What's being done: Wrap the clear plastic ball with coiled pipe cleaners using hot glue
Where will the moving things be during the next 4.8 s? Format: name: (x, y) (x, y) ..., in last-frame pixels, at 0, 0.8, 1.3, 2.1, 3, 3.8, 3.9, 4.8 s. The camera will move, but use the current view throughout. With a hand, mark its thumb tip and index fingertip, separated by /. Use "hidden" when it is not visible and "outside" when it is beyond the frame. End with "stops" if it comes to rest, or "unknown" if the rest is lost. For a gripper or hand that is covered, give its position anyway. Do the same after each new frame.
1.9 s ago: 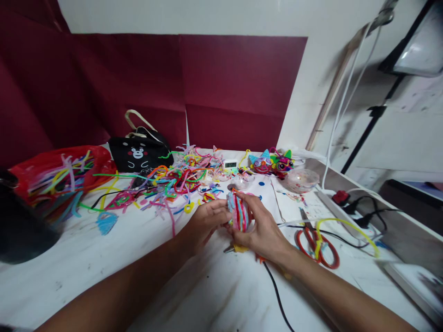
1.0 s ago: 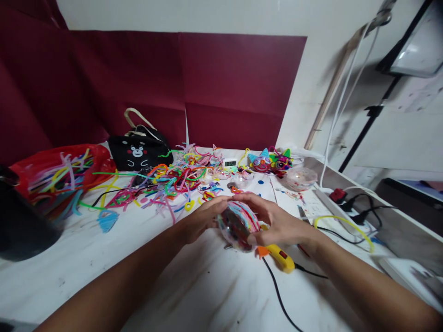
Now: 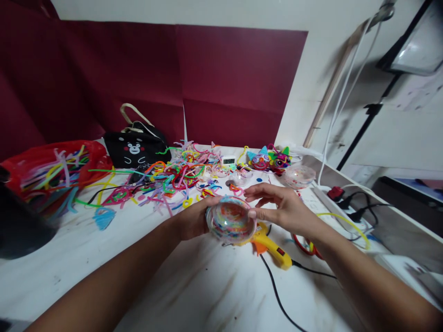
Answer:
plastic half-ball wrapped in pipe cleaners: (230, 220) (221, 199) (219, 198) (217, 189) (220, 193) stops
yellow hot glue gun: (263, 242) (257, 237) (259, 220) (285, 205) (285, 215) (286, 217) (286, 217) (283, 224)
left hand: (223, 198)/(237, 208) (207, 184)/(224, 187) (211, 186)/(221, 185) (223, 200)/(212, 175) (229, 208)/(214, 174) stops
right hand: (248, 213)/(244, 196) (267, 250)/(271, 249) (276, 233)/(266, 223) (276, 221)/(283, 207) (280, 230)/(277, 220) (282, 232)/(280, 219) (283, 232)/(279, 219) (282, 236)/(279, 219)

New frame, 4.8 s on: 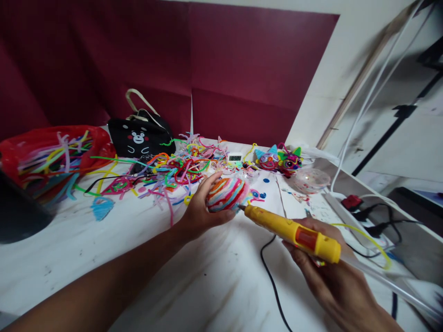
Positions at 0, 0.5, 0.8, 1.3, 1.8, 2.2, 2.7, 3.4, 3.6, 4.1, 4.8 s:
plastic half-ball wrapped in pipe cleaners: (228, 195) (227, 194) (225, 192) (220, 187) (230, 198) (229, 201) (235, 205) (234, 206) (233, 205) (232, 208) (233, 203)
yellow hot glue gun: (295, 234) (292, 238) (306, 225) (260, 240) (238, 250) stops
left hand: (236, 213)/(222, 173) (236, 211)/(221, 174) (234, 208)/(218, 173) (229, 204)/(214, 166) (236, 217)/(220, 169) (236, 221)/(219, 170) (240, 225)/(228, 181) (235, 224)/(231, 186) (235, 228)/(232, 185) (237, 230)/(230, 186) (235, 226)/(232, 187)
right hand: (294, 248)/(292, 228) (293, 251)/(292, 231) (293, 241)/(297, 225) (267, 253)/(265, 246) (236, 223)/(245, 226) (240, 216)/(246, 228) (247, 220)/(247, 231) (246, 213)/(248, 230) (246, 215)/(245, 230) (243, 223)/(238, 233) (243, 217)/(246, 229)

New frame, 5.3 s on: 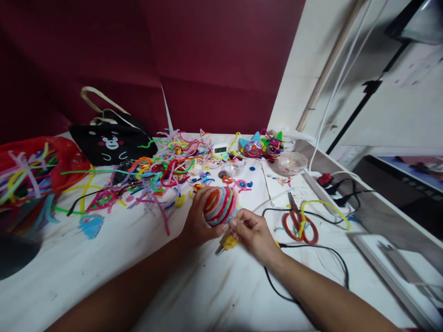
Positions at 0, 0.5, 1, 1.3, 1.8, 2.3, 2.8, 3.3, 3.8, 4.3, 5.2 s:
plastic half-ball wrapped in pipe cleaners: (221, 207) (221, 207) (227, 204) (231, 201) (231, 208) (228, 213) (228, 216) (229, 212) (228, 215) (226, 209) (223, 207)
left hand: (227, 223)/(218, 190) (226, 225)/(219, 189) (238, 220)/(232, 187) (240, 216)/(234, 185) (233, 223)/(234, 192) (234, 232)/(237, 197) (231, 235)/(236, 199) (232, 232)/(230, 194) (231, 240)/(230, 199) (229, 233)/(227, 194) (228, 224)/(226, 193)
right hand: (231, 221)/(235, 229) (232, 222)/(232, 231) (234, 226)/(234, 236) (234, 226)/(234, 235) (229, 233)/(228, 243) (241, 216)/(239, 223) (244, 214)/(243, 229) (244, 212)/(243, 223) (250, 209)/(251, 226) (249, 208)/(244, 222) (231, 225)/(231, 224)

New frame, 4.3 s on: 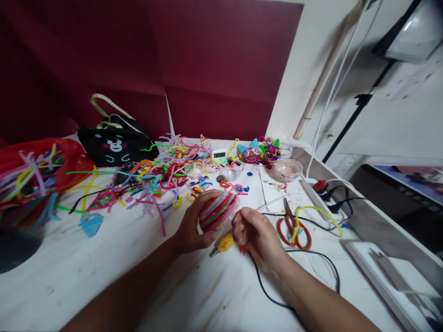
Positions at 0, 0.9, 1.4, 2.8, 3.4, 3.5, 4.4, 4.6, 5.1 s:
plastic half-ball wrapped in pipe cleaners: (219, 211) (217, 209) (218, 210) (221, 210) (220, 209) (220, 209) (210, 200) (208, 199) (208, 198)
yellow hot glue gun: (227, 242) (227, 242) (227, 242) (227, 242) (227, 242) (227, 242) (237, 235) (240, 227) (260, 198)
left hand: (221, 234)/(220, 197) (221, 226)/(220, 196) (221, 225)/(222, 197) (225, 225)/(224, 197) (228, 226)/(223, 197) (226, 224)/(222, 196) (203, 195)/(208, 184) (202, 195)/(206, 183) (210, 206)/(207, 184)
right hand: (241, 210)/(235, 224) (223, 226)/(224, 226) (227, 223)/(224, 228) (230, 219)/(225, 219) (229, 218)/(226, 221) (231, 216)/(227, 220) (254, 242)/(254, 244) (257, 237)/(254, 233) (260, 217)/(270, 205)

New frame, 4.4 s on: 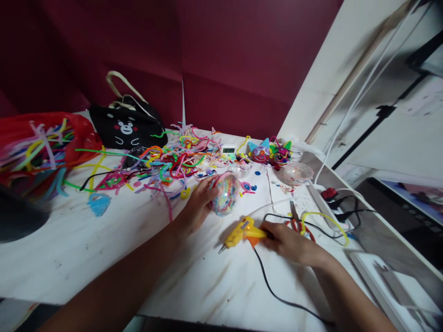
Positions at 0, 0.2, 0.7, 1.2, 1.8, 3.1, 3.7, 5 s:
yellow hot glue gun: (245, 231) (251, 224) (278, 198) (293, 219) (284, 223) (278, 231) (277, 232) (273, 233)
left hand: (220, 188)/(222, 177) (219, 187)/(220, 176) (226, 200)/(222, 177) (230, 207)/(225, 180) (230, 210)/(226, 180) (230, 206)/(226, 182) stops
right hand: (262, 241)/(261, 242) (269, 236)/(263, 231) (276, 217)/(286, 206) (278, 229)/(288, 222) (277, 233)/(278, 225) (272, 237)/(271, 222) (272, 240)/(272, 224) (270, 237)/(268, 226)

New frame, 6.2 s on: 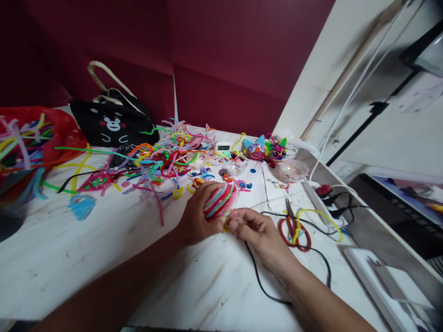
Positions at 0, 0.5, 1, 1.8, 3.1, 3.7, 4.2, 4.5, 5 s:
plastic half-ball wrapped in pipe cleaners: (221, 200) (224, 205) (227, 207) (226, 207) (227, 209) (227, 207) (224, 203) (210, 191) (202, 185)
left hand: (220, 215)/(226, 187) (225, 217)/(229, 191) (227, 222)/(233, 194) (227, 220)/(232, 193) (233, 226)/(235, 195) (232, 225)/(231, 193) (226, 220)/(226, 188) (210, 194)/(207, 172) (199, 183)/(194, 168)
right hand: (230, 222)/(228, 219) (230, 216)/(229, 223) (233, 220)/(233, 227) (232, 222)/(231, 222) (235, 220)/(234, 229) (236, 222)/(232, 228) (237, 218)/(229, 223) (225, 227)/(225, 235) (253, 204)/(254, 215)

